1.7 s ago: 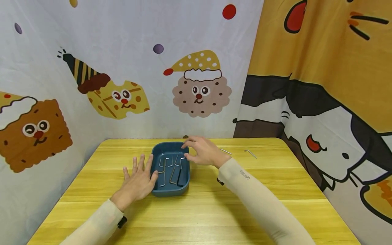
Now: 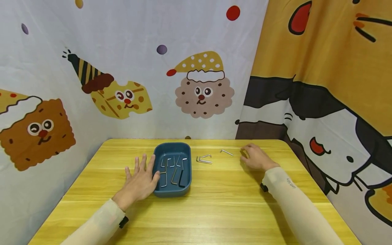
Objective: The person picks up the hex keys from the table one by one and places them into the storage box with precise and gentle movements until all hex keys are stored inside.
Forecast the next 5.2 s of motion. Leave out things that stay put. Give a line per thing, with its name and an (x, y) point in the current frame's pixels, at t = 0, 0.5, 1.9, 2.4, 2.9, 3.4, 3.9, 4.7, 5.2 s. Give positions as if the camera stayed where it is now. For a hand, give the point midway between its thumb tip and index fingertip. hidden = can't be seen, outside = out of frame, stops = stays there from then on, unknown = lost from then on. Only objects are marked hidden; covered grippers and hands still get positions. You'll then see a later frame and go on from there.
silver hex key: hidden hidden (246, 155) (245, 157) (243, 158) (237, 160) (231, 160) (209, 161) (199, 163)
right hand: (242, 154) (245, 155) (243, 157) (243, 160) (242, 160) (236, 158) (229, 159) (207, 159) (196, 160)

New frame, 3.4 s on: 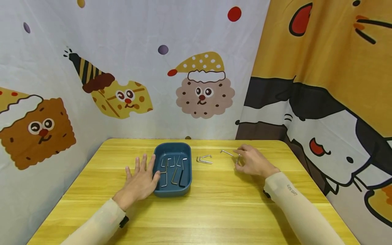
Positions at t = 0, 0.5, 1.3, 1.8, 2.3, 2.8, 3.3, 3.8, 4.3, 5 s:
silver hex key: (238, 161) (231, 161) (210, 161) (200, 162) (191, 166) (184, 170) (183, 172) (183, 173) (183, 175) (183, 178)
right hand: (237, 159) (230, 159) (207, 159) (197, 160) (187, 165) (181, 169) (181, 173) (182, 174) (178, 168) (185, 162)

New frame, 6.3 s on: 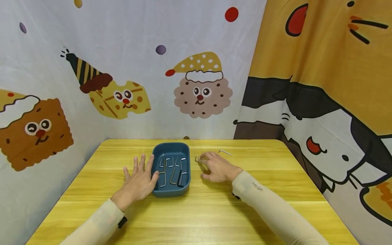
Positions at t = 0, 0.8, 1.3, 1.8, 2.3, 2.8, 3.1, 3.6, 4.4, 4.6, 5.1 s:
long silver hex key: (200, 162) (203, 169) (204, 171) (206, 173) (207, 175) (206, 175) (205, 175) (206, 175) (198, 166) (194, 164) (185, 161)
right hand: (200, 169) (204, 172) (203, 173) (206, 175) (207, 177) (205, 178) (206, 181) (205, 181) (196, 166) (192, 164) (182, 161)

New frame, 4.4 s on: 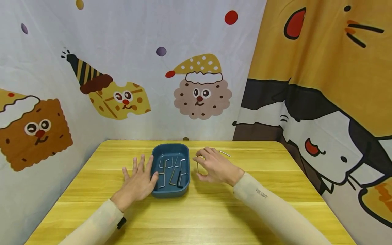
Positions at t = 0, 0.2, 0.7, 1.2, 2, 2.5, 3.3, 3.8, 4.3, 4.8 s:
long silver hex key: (198, 167) (193, 165) (185, 162) (175, 158) hidden hidden (172, 174) stops
right hand: (196, 167) (191, 165) (181, 162) (172, 157) (166, 170) (164, 172) (174, 164) (190, 162) (202, 163) (204, 167)

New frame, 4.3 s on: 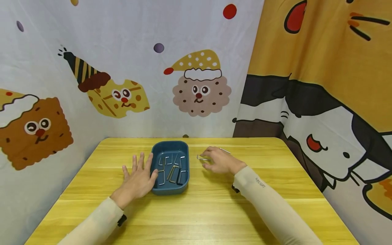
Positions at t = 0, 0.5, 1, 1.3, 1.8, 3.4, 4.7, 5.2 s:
silver hex key: (202, 159) (202, 159) (204, 165) (203, 165) (203, 167) (204, 169) (196, 162) (188, 161)
right hand: (202, 161) (204, 165) (204, 169) (202, 168) (203, 171) (202, 175) (194, 163) (185, 162)

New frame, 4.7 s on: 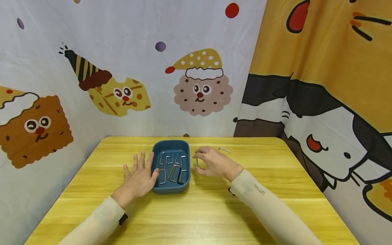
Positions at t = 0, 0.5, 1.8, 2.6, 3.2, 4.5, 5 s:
silver hex key: (197, 162) (189, 161) (170, 155) (163, 156) (165, 157) (167, 166) (167, 166)
right hand: (195, 163) (186, 162) (168, 157) (160, 159) (160, 159) (196, 156) (210, 156)

